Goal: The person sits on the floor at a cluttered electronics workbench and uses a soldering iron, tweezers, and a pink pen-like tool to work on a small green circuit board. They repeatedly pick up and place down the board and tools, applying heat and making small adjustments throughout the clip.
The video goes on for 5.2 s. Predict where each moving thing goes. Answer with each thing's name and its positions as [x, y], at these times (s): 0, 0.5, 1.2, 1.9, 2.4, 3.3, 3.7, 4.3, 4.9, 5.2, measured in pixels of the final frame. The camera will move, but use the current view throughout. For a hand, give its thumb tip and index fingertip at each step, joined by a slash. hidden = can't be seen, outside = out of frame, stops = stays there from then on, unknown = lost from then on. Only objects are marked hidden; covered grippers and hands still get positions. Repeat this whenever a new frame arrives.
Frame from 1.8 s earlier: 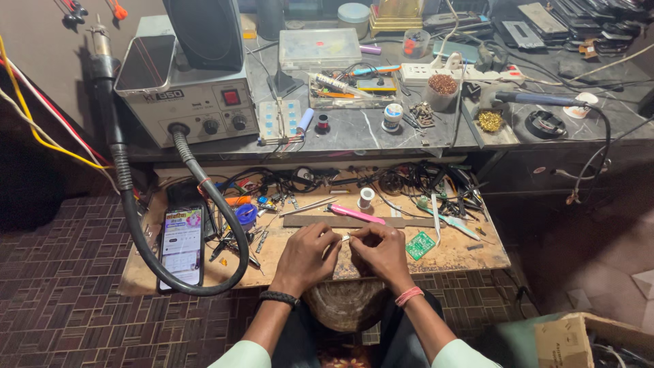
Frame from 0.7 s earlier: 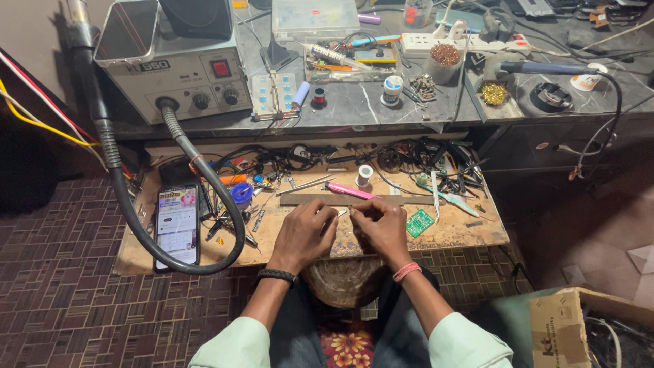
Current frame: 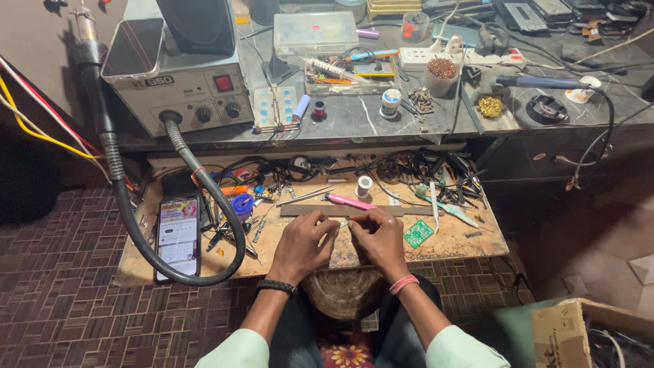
teal toothbrush: [455, 212] [455, 212] [444, 205] [440, 184] [440, 178] [344, 222] [351, 222] [349, 221] stops
right hand: [351, 221]/[354, 217] [365, 212]/[363, 208] [443, 207]/[444, 199] [453, 200]/[449, 187] [445, 190]/[448, 179] [352, 233]/[344, 211] [355, 231]/[353, 216] [356, 237]/[353, 223] [356, 242]/[351, 226] [354, 242]/[349, 227]

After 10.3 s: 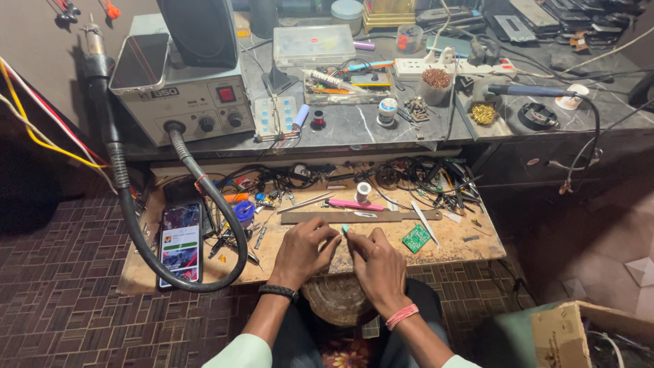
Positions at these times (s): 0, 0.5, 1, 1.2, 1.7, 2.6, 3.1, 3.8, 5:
teal toothbrush: [346, 230] [341, 233] [343, 234] [350, 229] [350, 234] [367, 235] [365, 241] stops
right hand: [352, 249]/[347, 236] [349, 251]/[345, 239] [352, 252]/[348, 241] [356, 246]/[354, 235] [357, 251]/[355, 238] [367, 239]/[368, 229] [361, 245]/[362, 237] stops

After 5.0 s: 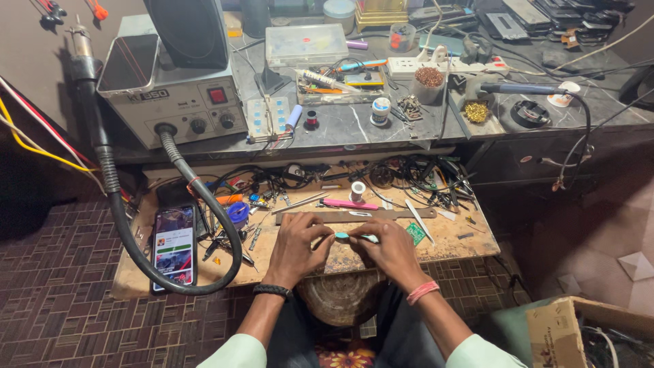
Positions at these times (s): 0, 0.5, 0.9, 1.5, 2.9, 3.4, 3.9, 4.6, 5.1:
teal toothbrush: [356, 237] [364, 236] [358, 237] [366, 235] [411, 199] stops
metal tweezers: [299, 203] [299, 203] [299, 203] [299, 203] [310, 211] [336, 218] [333, 225] [377, 219] [379, 226]
left hand: [332, 239]/[329, 235] [332, 239]/[329, 236] [332, 239]/[328, 235] [330, 239]/[327, 236] [301, 218]/[299, 209] [326, 231]/[322, 211] [327, 237]/[337, 221] [328, 236]/[326, 232] [330, 240]/[332, 233]
right hand: [353, 241]/[356, 234] [362, 240]/[363, 233] [355, 243]/[357, 235] [365, 241]/[365, 231] [350, 254]/[338, 235] [348, 242]/[359, 214] [349, 239]/[351, 237] [360, 230]/[364, 222] [358, 235]/[356, 228]

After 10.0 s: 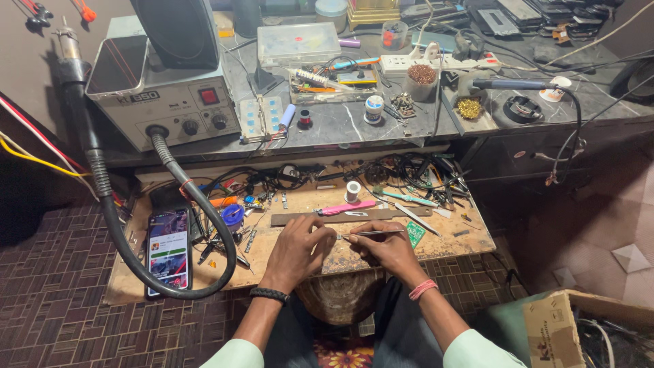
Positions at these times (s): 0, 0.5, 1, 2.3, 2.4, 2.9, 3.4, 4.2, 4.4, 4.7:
metal tweezers: [374, 233] [375, 234] [374, 233] [372, 219] [373, 217] [379, 239] stops
blue-handled soldering iron: [513, 84] [513, 84] [513, 84] [513, 84] [513, 84] [513, 84] [514, 78] [464, 194] [435, 203] [432, 203]
right hand: [353, 238]/[351, 236] [355, 237]/[353, 232] [353, 237]/[351, 236] [371, 211]/[381, 195] [374, 211]/[383, 198] [480, 115]/[483, 120] [508, 67]/[506, 68] [458, 184]/[456, 171] [429, 194]/[422, 188] [422, 194]/[417, 188]

